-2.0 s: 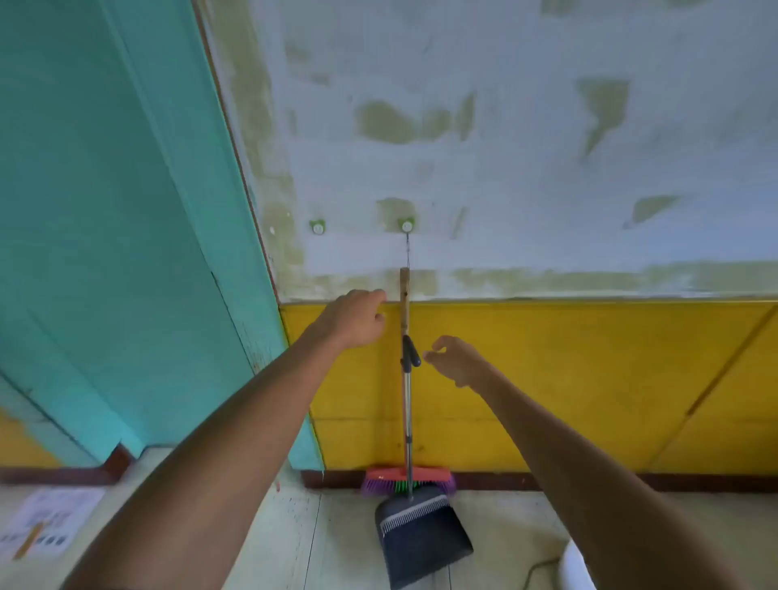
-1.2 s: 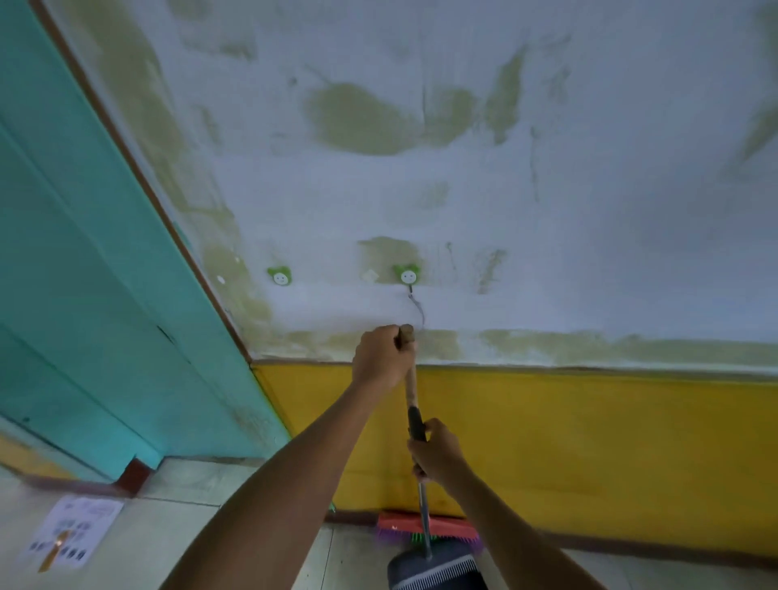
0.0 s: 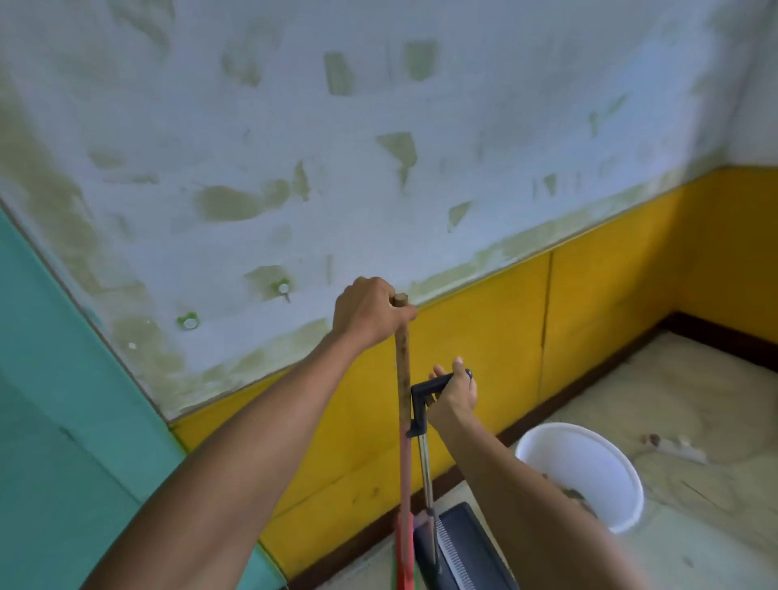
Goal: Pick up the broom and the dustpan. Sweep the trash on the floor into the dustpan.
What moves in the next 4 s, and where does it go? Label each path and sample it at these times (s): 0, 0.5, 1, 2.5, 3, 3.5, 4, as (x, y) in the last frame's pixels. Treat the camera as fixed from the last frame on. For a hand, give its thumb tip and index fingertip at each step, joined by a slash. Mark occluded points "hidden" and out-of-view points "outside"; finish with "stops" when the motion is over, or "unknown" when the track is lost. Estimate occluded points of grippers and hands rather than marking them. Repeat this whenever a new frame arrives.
red broom with wooden handle: (405, 450) (537, 503) outside outside outside outside (740, 542)
dark gray long-handled dustpan: (459, 550) outside outside outside outside outside outside
left hand: (410, 313)/(381, 319) (584, 382)/(578, 385) outside outside outside unknown
right hand: (449, 358)/(451, 366) (623, 416)/(620, 419) outside unknown

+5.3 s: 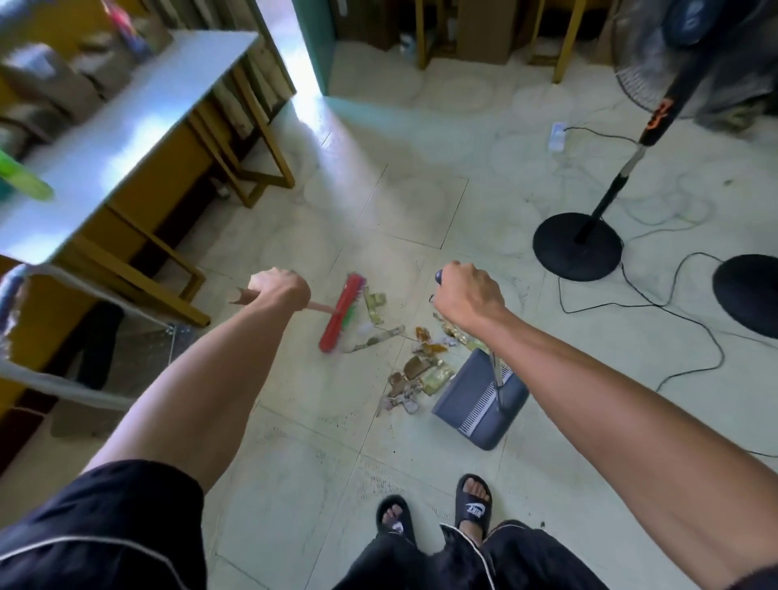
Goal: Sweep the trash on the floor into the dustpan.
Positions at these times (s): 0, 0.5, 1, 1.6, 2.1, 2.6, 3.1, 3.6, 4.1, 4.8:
red broom with wooden handle: (319, 307) (351, 283) (380, 264) (471, 310) (423, 290) (382, 246) (359, 271) (398, 312) (412, 350) (353, 397)
dark gray long-handled dustpan: (480, 399) (433, 333) (451, 361) (509, 398) (501, 405) (441, 386) (441, 370) (418, 347) (436, 382) (419, 417)
pile of tape and cardboard scraps: (413, 365) (406, 342) (399, 335) (431, 354) (420, 347) (392, 329) (392, 329) (410, 334) (419, 376) (405, 412)
left hand: (290, 301)/(286, 304) (343, 311)/(359, 275) (354, 255)/(353, 270) (438, 317)/(440, 308) (406, 263)/(399, 265) (352, 261)/(345, 260) (340, 284)/(343, 278) (377, 343)/(372, 343) (393, 373)/(394, 368) (354, 436)/(345, 423)
right hand: (452, 291)/(447, 289) (435, 253)/(434, 248) (484, 258)/(481, 254) (573, 330)/(574, 329) (541, 336)/(544, 336) (482, 329)/(481, 333) (469, 320)/(478, 325) (436, 279)/(447, 287) (431, 307)/(445, 320) (416, 349)/(433, 353)

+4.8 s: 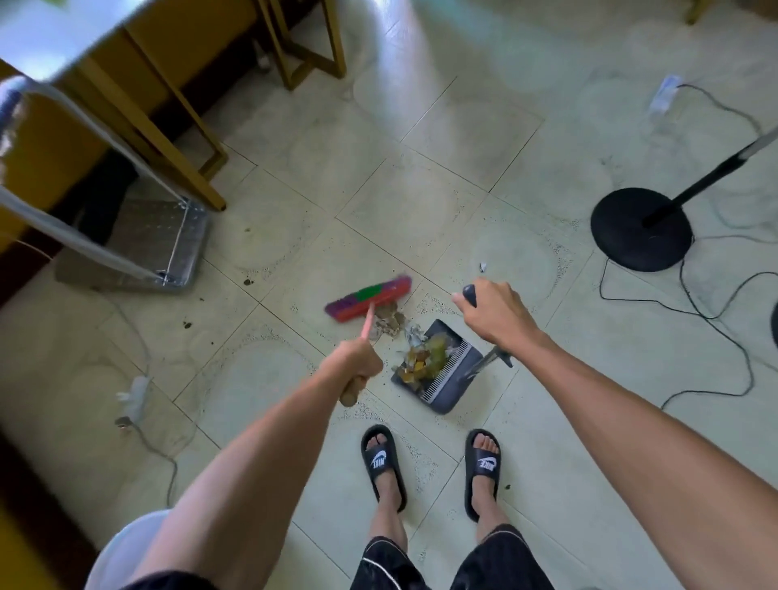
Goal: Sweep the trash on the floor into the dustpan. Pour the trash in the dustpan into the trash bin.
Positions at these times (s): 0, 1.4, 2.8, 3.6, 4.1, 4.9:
red broom with wooden handle: (367, 326) (522, 205) (437, 401) outside outside outside
dark gray long-handled dustpan: (439, 367) (529, 292) (459, 405) outside outside outside
pile of tape and cardboard scraps: (422, 358) (513, 283) (423, 352) outside outside outside
left hand: (359, 366)/(351, 350) (497, 240)/(490, 232) (409, 460)/(418, 461) outside outside outside
right hand: (456, 293)/(474, 302) (605, 230)/(613, 251) (443, 314)/(468, 334) outside outside outside

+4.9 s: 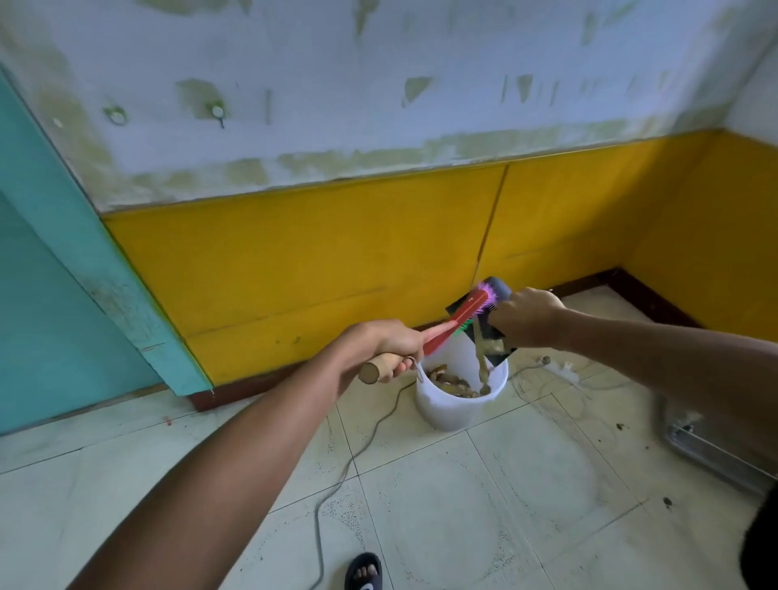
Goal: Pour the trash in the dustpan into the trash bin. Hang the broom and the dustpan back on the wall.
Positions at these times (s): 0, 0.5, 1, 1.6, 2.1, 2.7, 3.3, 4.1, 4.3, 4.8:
red broom with wooden handle: (432, 335) (457, 330) (458, 314) (460, 298) (425, 266) (386, 252) (372, 226) (378, 186) (375, 172) (321, 162)
dark gray long-handled dustpan: (486, 328) (511, 319) (495, 346) (497, 421) (510, 401) (452, 440) (456, 379) (365, 347) (347, 339) (341, 258)
left hand: (408, 358)/(421, 353) (432, 347)/(452, 343) (498, 275)/(511, 282) (511, 205)/(514, 225) (484, 171)/(493, 188) (415, 105)/(426, 141) (453, 53)/(435, 91) outside outside outside
right hand: (516, 330)/(521, 328) (533, 305)/(551, 313) (612, 230)/(611, 230) (558, 154)/(563, 177) (614, 74)/(552, 117) (559, 77)/(500, 141) (493, 5)/(445, 68) (401, 5)/(378, 65) (380, 30)/(359, 58) (319, 137)/(309, 28)

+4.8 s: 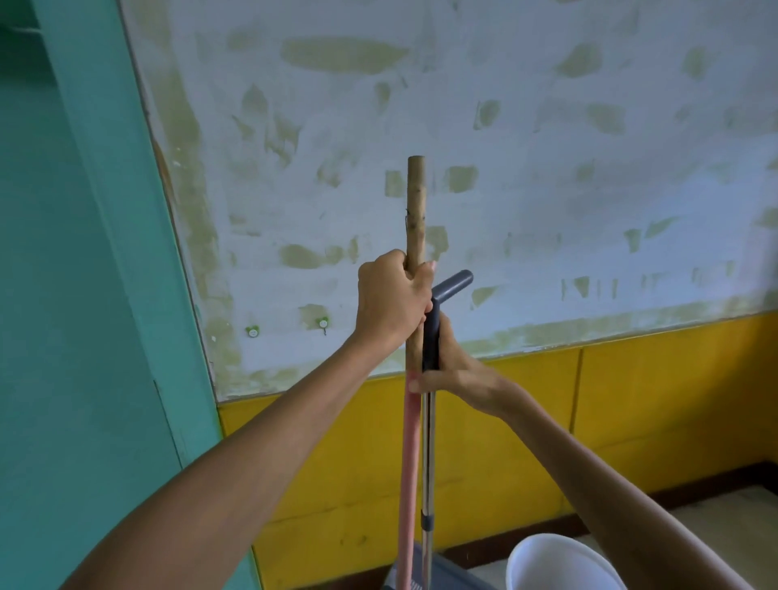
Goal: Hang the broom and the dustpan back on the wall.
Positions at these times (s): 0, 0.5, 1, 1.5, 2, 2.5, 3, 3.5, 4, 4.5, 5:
red broom with wooden handle: (412, 408) (401, 361) (438, 318) (463, 299) (452, 338) (404, 349) (376, 362) (373, 359) (376, 356) stops
dark gray long-handled dustpan: (428, 499) (425, 476) (445, 472) (485, 423) (458, 356) (414, 372) (388, 387) (386, 387) (388, 386) (388, 383) (386, 379)
left hand: (427, 256)/(417, 284) (411, 226)/(398, 256) (449, 163)/(439, 190) (462, 164)/(456, 190) (449, 219)/(436, 235) (394, 232)/(409, 242) (374, 240)/(382, 261) (365, 284)/(375, 280) (363, 281)/(368, 284) (367, 285)/(377, 283) (356, 261)/(365, 259)
right hand: (410, 383)/(406, 311) (375, 375)/(411, 293) (408, 358)/(433, 300) (433, 328)/(450, 309) (425, 375)/(447, 346) (379, 390)/(402, 367) (356, 404)/(376, 388) (357, 404)/(377, 386) (358, 404)/(378, 385) (358, 403)/(378, 384) (359, 398)/(378, 378)

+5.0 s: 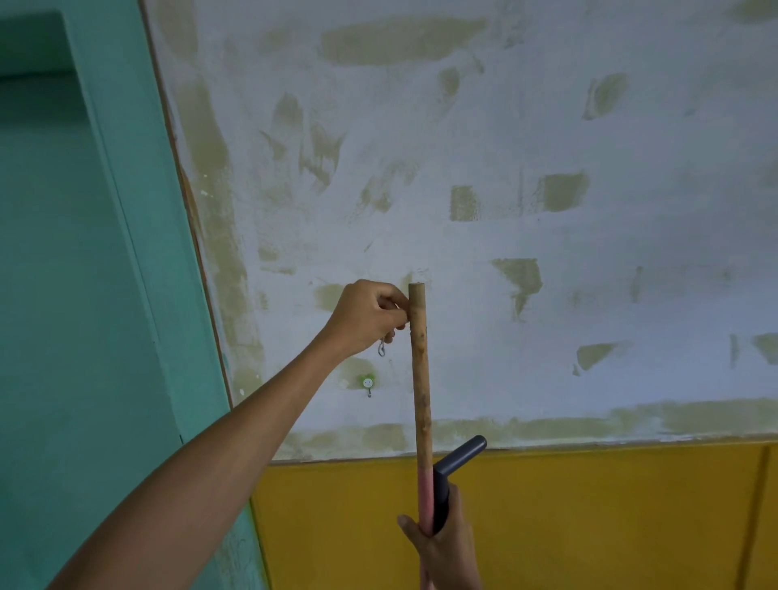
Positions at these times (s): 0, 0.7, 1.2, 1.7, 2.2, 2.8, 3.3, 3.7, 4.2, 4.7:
red broom with wooden handle: (424, 456) (417, 450) (419, 452) (416, 447) (412, 442) (396, 433) (378, 416) (380, 420) (396, 423) (407, 483)
dark gray long-handled dustpan: (441, 493) (435, 491) (432, 493) (436, 488) (436, 507) (418, 507) (401, 488) (399, 497) (405, 510) (401, 559)
left hand: (397, 319)/(409, 316) (389, 290)/(392, 297) (398, 279)/(396, 285) (393, 277)/(397, 280) (383, 290)/(394, 293) (372, 275)/(385, 276) (347, 255)/(362, 254) (362, 256)/(357, 263) (366, 253)/(382, 275) (387, 353)/(382, 345)
right hand: (397, 521)/(429, 488) (392, 524)/(422, 491) (415, 471)/(447, 501) (414, 282)/(399, 287) (412, 310)/(397, 315) (396, 307)/(384, 303) (372, 274)/(366, 274) (360, 273)/(359, 284) (366, 260)/(376, 277) (375, 335)/(387, 346)

